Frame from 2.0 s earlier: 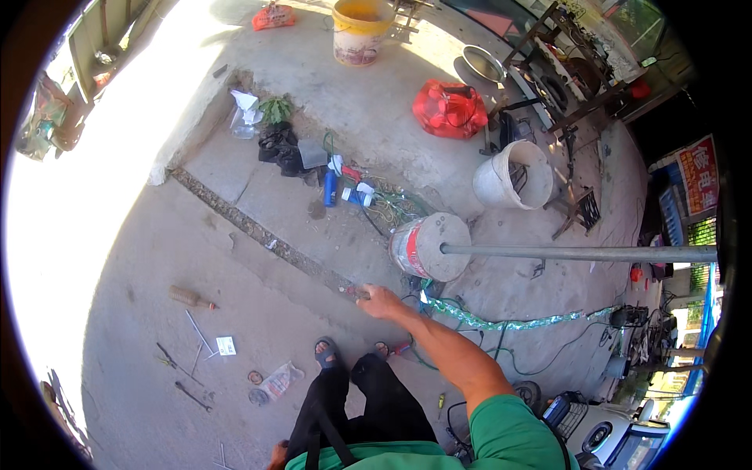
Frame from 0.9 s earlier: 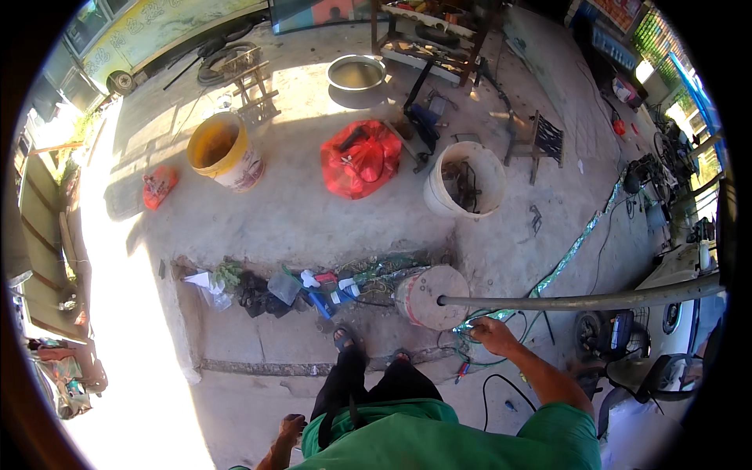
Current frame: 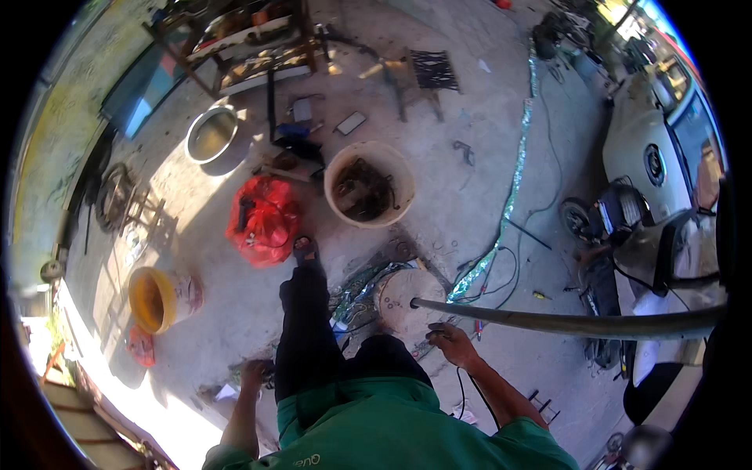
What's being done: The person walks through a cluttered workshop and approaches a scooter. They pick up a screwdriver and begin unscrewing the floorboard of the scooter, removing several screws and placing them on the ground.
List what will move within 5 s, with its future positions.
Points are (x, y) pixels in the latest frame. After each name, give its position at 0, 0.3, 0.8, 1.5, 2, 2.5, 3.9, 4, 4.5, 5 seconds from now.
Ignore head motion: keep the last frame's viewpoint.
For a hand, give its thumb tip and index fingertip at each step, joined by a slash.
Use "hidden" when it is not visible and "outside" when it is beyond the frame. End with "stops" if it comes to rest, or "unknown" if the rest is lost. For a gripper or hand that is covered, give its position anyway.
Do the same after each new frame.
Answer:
left hand: (263, 361)/(266, 362) (239, 284)/(238, 289) (311, 227)/(315, 225) (327, 289)/(331, 286) (322, 287)/(327, 284) stops
right hand: (431, 339)/(428, 328) (422, 331)/(423, 318) (429, 394)/(430, 385) (441, 379)/(440, 367) (439, 372)/(438, 360) (438, 371)/(437, 360) (444, 371)/(443, 361) (444, 370)/(443, 360) (443, 371)/(442, 361) (436, 373)/(435, 364)

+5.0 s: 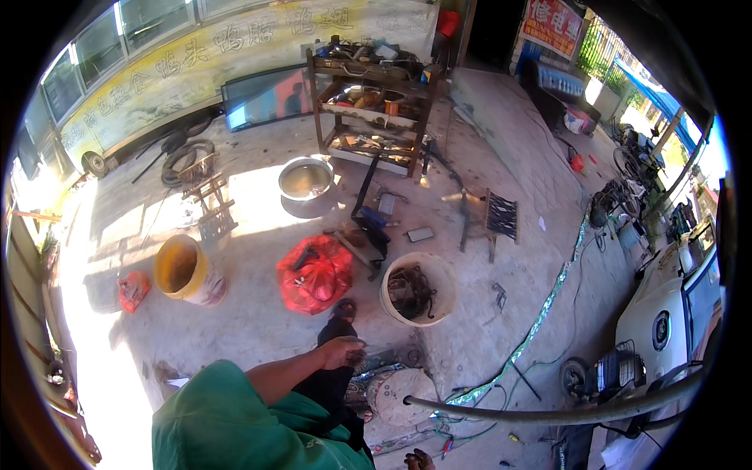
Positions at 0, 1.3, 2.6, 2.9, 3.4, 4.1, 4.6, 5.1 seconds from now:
left hand: (357, 345)/(362, 345) (355, 332)/(360, 334) (378, 359)/(374, 355) (339, 358)/(336, 356) (320, 373)/(317, 371) (254, 399)/(254, 400) (285, 408)/(284, 407) (270, 458)/(270, 453)
right hand: (409, 460)/(410, 452) (404, 456)/(409, 449) outside outside outside outside outside outside

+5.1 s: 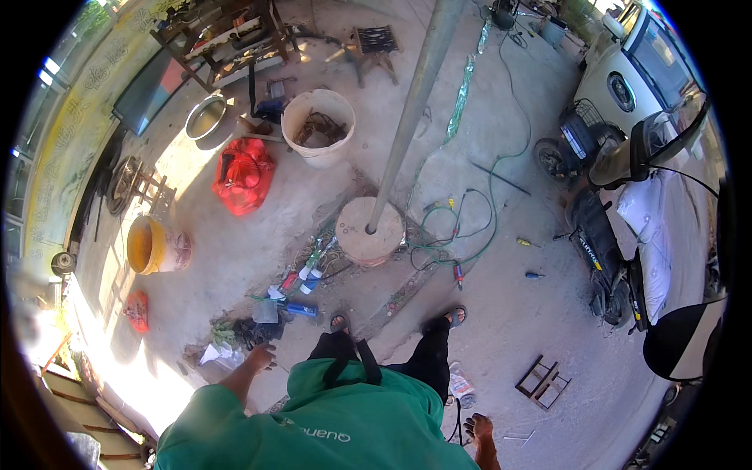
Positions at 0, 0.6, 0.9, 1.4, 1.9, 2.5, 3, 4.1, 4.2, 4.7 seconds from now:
black smartphone: (314, 94) (314, 94) (314, 94) (314, 94) (314, 94) (314, 94) (314, 94) (369, 38) (374, 31) (380, 28)
left hand: (277, 353)/(277, 349) (475, 239)/(463, 228) (565, 232)/(568, 203) (423, 111)/(414, 108) (381, 99)/(367, 102) (346, 86)/(330, 89) (314, 106)/(307, 98) (354, 39)/(352, 31) (359, 33)/(357, 21) (351, 35)/(342, 38)
right hand: (474, 417)/(473, 414) (561, 328)/(550, 328) (582, 191)/(555, 182) (503, 76)/(490, 84) (439, 26)/(434, 34) (404, 25)/(401, 33) (402, 45)/(399, 55) (369, 32)/(367, 44) (368, 28)/(366, 40) (378, 12)/(370, 28)

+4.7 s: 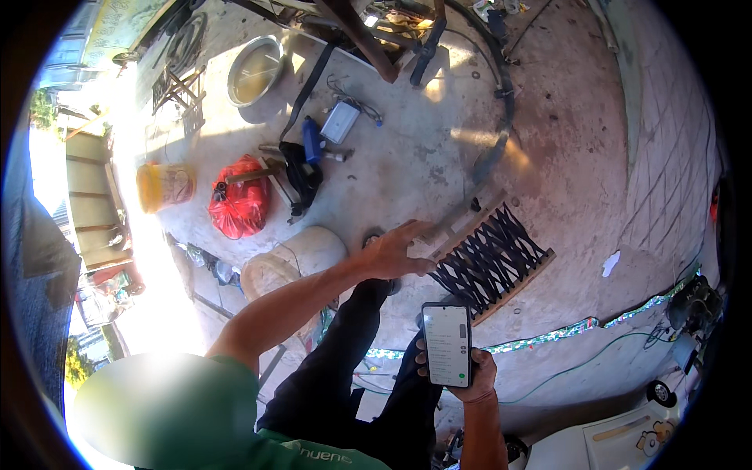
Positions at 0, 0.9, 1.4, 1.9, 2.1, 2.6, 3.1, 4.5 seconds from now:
black smartphone: (448, 345) (479, 348) (379, 378) (339, 437) (340, 443) (328, 455) (305, 460) (278, 442)
wooden folding stool with black woven seat: (490, 260) (447, 305) (384, 402) (336, 442) (339, 452) outside outside (291, 432)
left hand: (429, 272)/(436, 230) (433, 326)/(423, 320) (385, 414)/(381, 405) (352, 456)/(360, 454) (354, 464)/(365, 462) outside outside (296, 431)/(300, 428)
right hand: (482, 347)/(436, 330) (519, 355)/(452, 329) (367, 399)/(343, 380) (313, 441)/(332, 436) (312, 448)/(335, 443) (302, 463)/(328, 459) (288, 464)/(311, 461) (273, 441)/(282, 440)

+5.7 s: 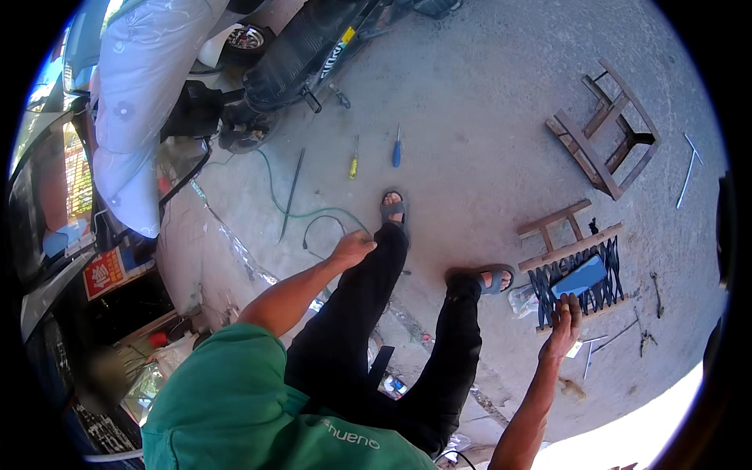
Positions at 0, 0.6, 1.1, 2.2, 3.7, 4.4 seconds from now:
black smartphone: (578, 278) (554, 249) (554, 249) hidden hidden hidden
screwdriver with worn yellow and black handle: hidden hidden hidden hidden (313, 283) (351, 58)
left hand: (376, 244)/(370, 241) (339, 192)/(336, 194) (331, 297)/(328, 301) (343, 326)/(341, 327) (318, 282)/(315, 283) (319, 55)/(318, 50)
right hand: (568, 307)/(570, 295) (473, 178)/(473, 169) (500, 178)/(494, 174) (425, 143)/(423, 143) (373, 109)/(374, 108) (353, 68)/(358, 54)

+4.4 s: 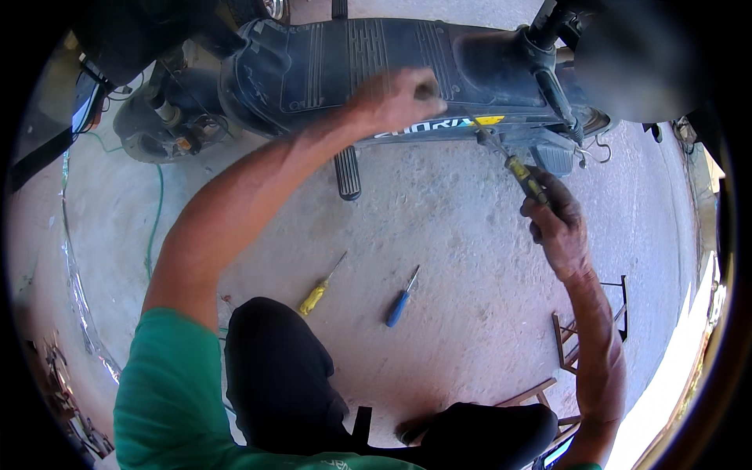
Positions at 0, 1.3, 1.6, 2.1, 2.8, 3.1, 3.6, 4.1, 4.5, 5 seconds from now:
screwdriver with worn yellow and black handle: (523, 176) (515, 98) (498, 140) (502, 166) (509, 209) (512, 202) (482, 201) (363, 108) (335, 96) (293, 78)
small metal screw: hidden (460, 87) (460, 87) (460, 87) (449, 83) (446, 127) (406, 204) (380, 233) (356, 258) (356, 258)
left hand: (441, 106)/(429, 92) (402, 59)/(381, 35) (398, 56)/(376, 33) (397, 55)/(378, 35) (451, 90)/(451, 80) (446, 134)/(446, 125) (403, 234)/(400, 223) (253, 120)/(236, 122) (272, 97)/(246, 94) (273, 101)/(244, 94)
right hand: (532, 202)/(526, 175) (530, 107)/(520, 94) (500, 154)/(504, 135) (497, 178)/(502, 169) (509, 228)/(511, 213) (512, 220)/(514, 203) (486, 220)/(488, 200) (384, 121)/(378, 100) (350, 98)/(344, 86) (313, 95)/(317, 89)

